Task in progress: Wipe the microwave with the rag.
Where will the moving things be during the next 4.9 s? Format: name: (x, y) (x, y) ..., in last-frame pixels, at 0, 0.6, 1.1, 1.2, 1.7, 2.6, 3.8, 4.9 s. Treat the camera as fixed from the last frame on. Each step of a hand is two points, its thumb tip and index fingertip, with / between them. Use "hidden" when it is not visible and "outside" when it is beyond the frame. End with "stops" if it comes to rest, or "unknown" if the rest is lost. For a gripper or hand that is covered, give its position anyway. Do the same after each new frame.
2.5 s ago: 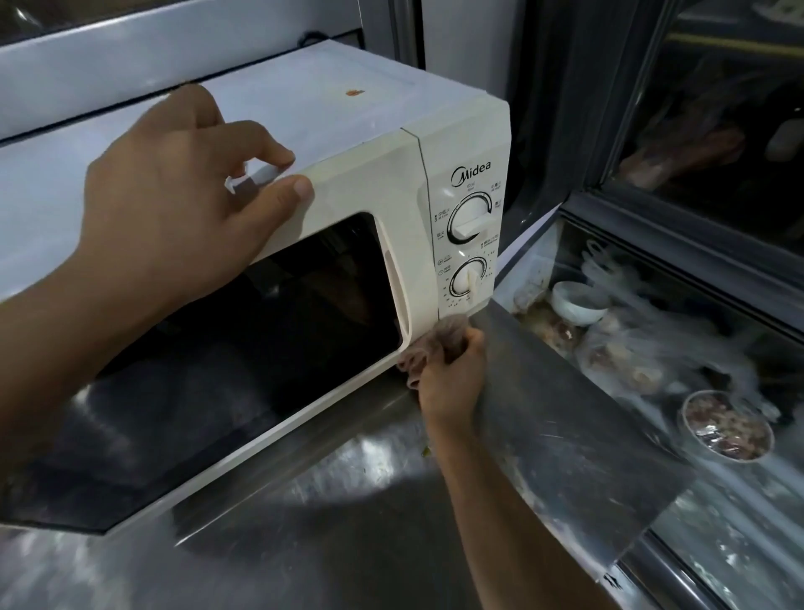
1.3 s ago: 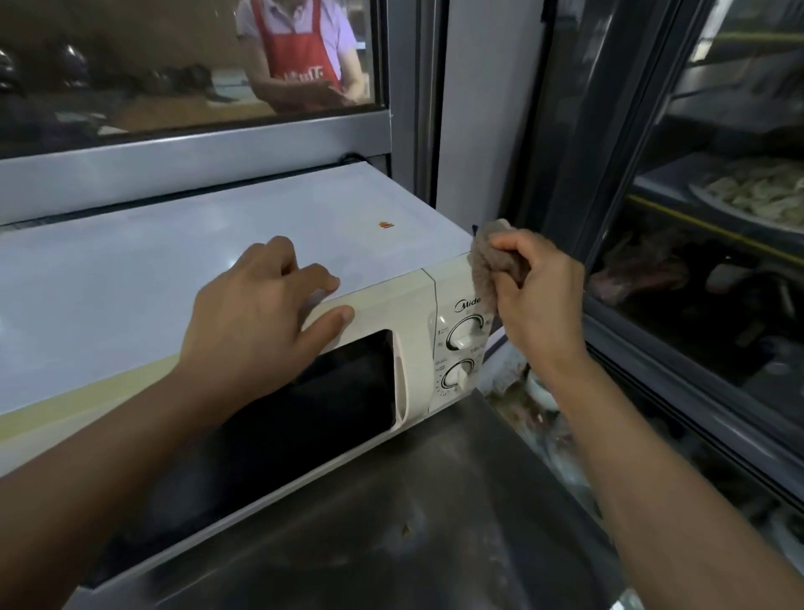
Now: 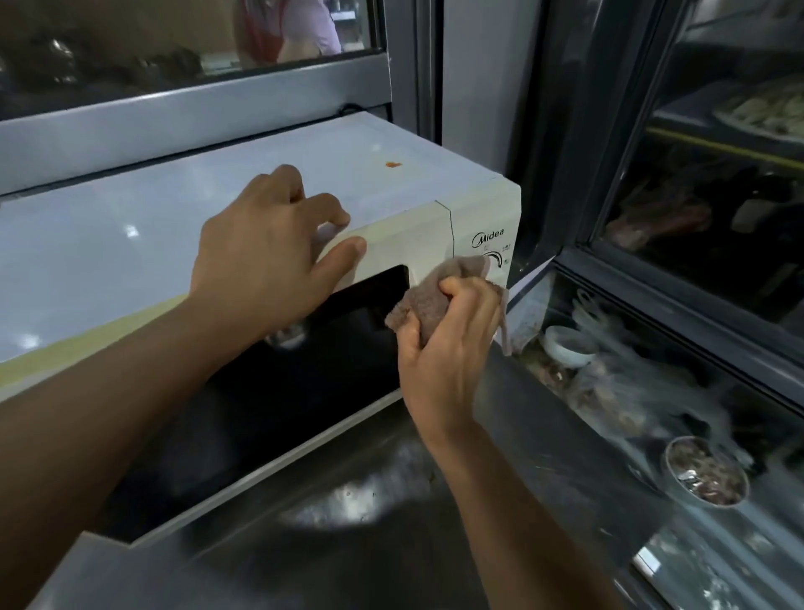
grey-brown rag: (437, 294) (426, 390) (471, 370) (481, 361) (394, 405) (323, 448) (207, 521) (54, 517)
left hand: (356, 229)/(339, 209) (356, 228)/(340, 202) (356, 226)/(341, 201) (357, 226)/(341, 202) (353, 216)/(337, 190) outside/(36, 334) outside outside
right hand: (413, 319)/(441, 289) (424, 389)/(432, 381) (480, 362)/(476, 356) (489, 357)/(487, 349) (397, 405)/(395, 395) (321, 441)/(331, 431) (229, 503)/(206, 498) (40, 512)/(50, 504)

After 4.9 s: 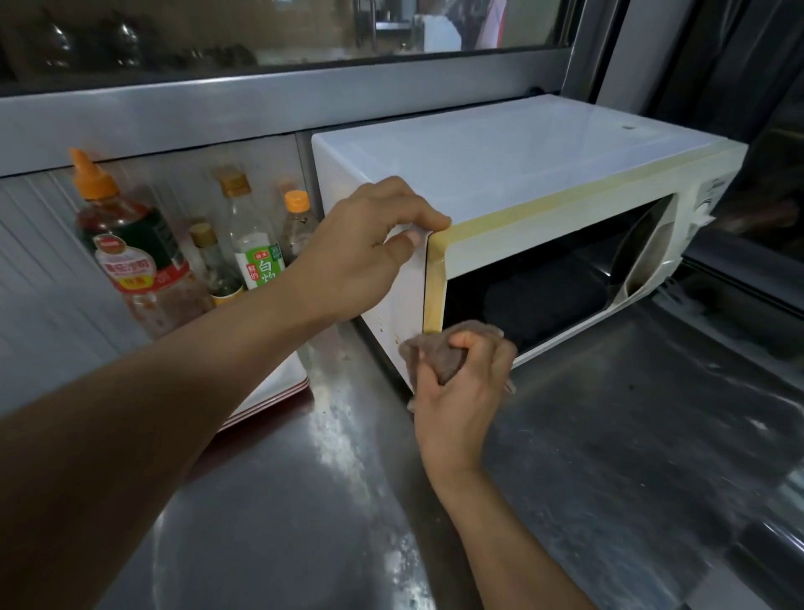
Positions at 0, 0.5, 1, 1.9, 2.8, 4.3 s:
grey-brown rag: (445, 352) (453, 345) (452, 337) (562, 209) (690, 174) (631, 243)
left hand: (410, 229)/(444, 221) (425, 228)/(445, 225) (420, 232)/(447, 225) (427, 219)/(445, 226) (477, 220)/(467, 225) (463, 223)/(460, 221)
right hand: (422, 352)/(449, 339) (424, 353)/(447, 337) (425, 352)/(450, 324) (543, 236)/(539, 206) (677, 195)/(682, 169) (606, 258)/(626, 232)

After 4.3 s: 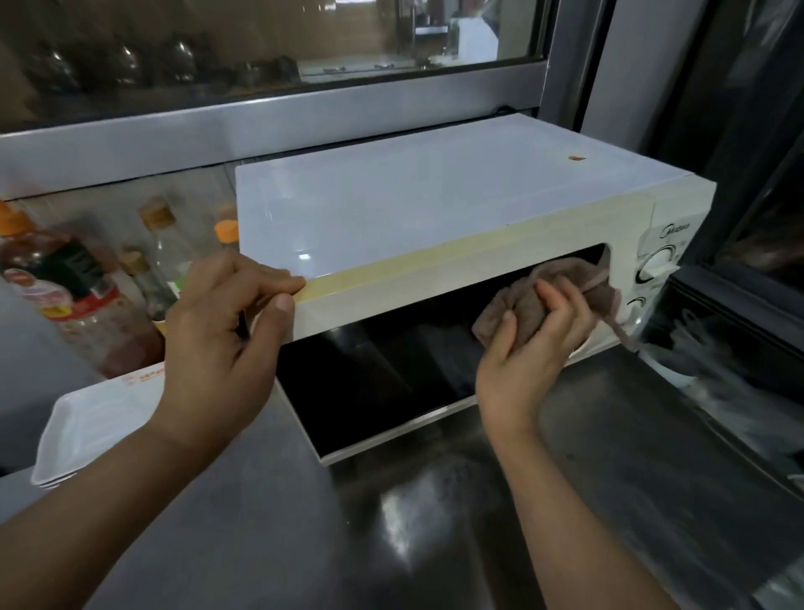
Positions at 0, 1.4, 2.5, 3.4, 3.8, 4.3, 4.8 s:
grey-brown rag: (543, 299) (434, 339) (363, 443) (397, 430) (530, 382) (504, 393) (351, 462)
left hand: (279, 287)/(297, 280) (251, 318)/(289, 289) (260, 317)/(291, 289) (257, 318)/(289, 288) (252, 316)/(281, 285) (254, 316)/(282, 284) (259, 317)/(291, 290)
right hand: (514, 315)/(538, 286) (419, 337)/(440, 320) (355, 426)/(371, 411) (399, 442)/(400, 415) (523, 384)/(535, 372) (500, 390)/(511, 375) (354, 465)/(368, 435)

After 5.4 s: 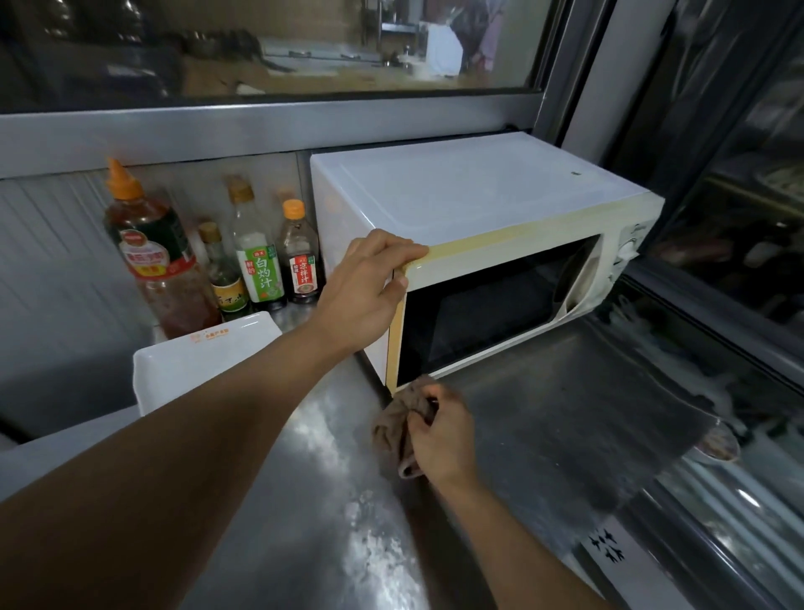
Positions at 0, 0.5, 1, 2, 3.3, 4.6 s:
grey-brown rag: (406, 424) (464, 423) (414, 382) (363, 241) (363, 225) (316, 168)
left hand: (396, 273)/(420, 241) (337, 341)/(355, 297) (220, 380)/(232, 310) (247, 267)/(277, 220) (309, 197)/(341, 157) (283, 199)/(327, 149)
right hand: (417, 412)/(413, 395) (478, 416)/(461, 384) (432, 377)/(420, 356) (370, 269)/(367, 249) (347, 270)/(341, 235) (314, 190)/(308, 163)

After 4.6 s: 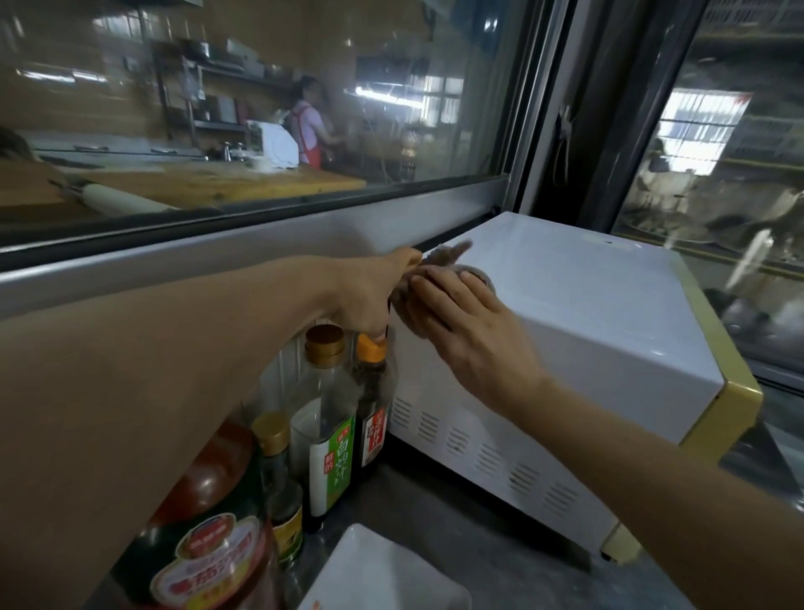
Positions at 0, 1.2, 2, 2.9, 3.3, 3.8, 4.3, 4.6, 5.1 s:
grey-brown rag: (435, 284) (435, 414) (604, 399) (625, 512) (569, 502) (449, 422) (422, 407) (480, 445) (459, 450)
left hand: (384, 338)/(426, 256) (381, 376)/(431, 269) (437, 397)/(481, 285) (445, 392)/(478, 287) (430, 384)/(477, 284) (402, 360)/(453, 275) stops
right hand: (439, 315)/(415, 280) (453, 462)/(424, 433) (617, 443)/(584, 394) (666, 547)/(624, 488) (614, 547)/(565, 492) (473, 473)/(440, 431) (437, 451)/(408, 413) (504, 487)/(472, 445) (502, 494)/(454, 460)

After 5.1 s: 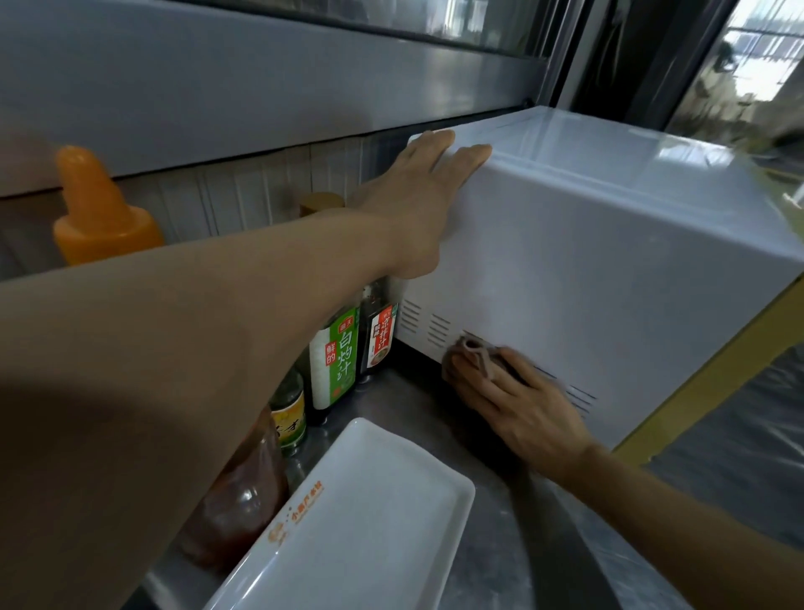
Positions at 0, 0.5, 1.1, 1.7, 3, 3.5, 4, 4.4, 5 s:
grey-brown rag: (470, 356) (473, 363) (505, 384) (567, 422) (667, 435) (730, 361) (617, 472) (625, 486) (780, 476)
left hand: (408, 246)/(478, 141) (411, 249)/(476, 143) (500, 281)/(563, 167) (505, 285)/(553, 177) (591, 312)/(681, 199) (596, 317)/(685, 200) (595, 321)/(684, 202) (589, 323)/(672, 204) (627, 341)/(695, 193)
right hand: (512, 400)/(464, 365) (506, 396)/(472, 367) (532, 427)/(499, 391) (590, 461)/(560, 429) (668, 417)/(697, 409) (722, 355)/(768, 358) (611, 455)/(645, 453) (641, 469)/(656, 461) (794, 465)/(772, 424)

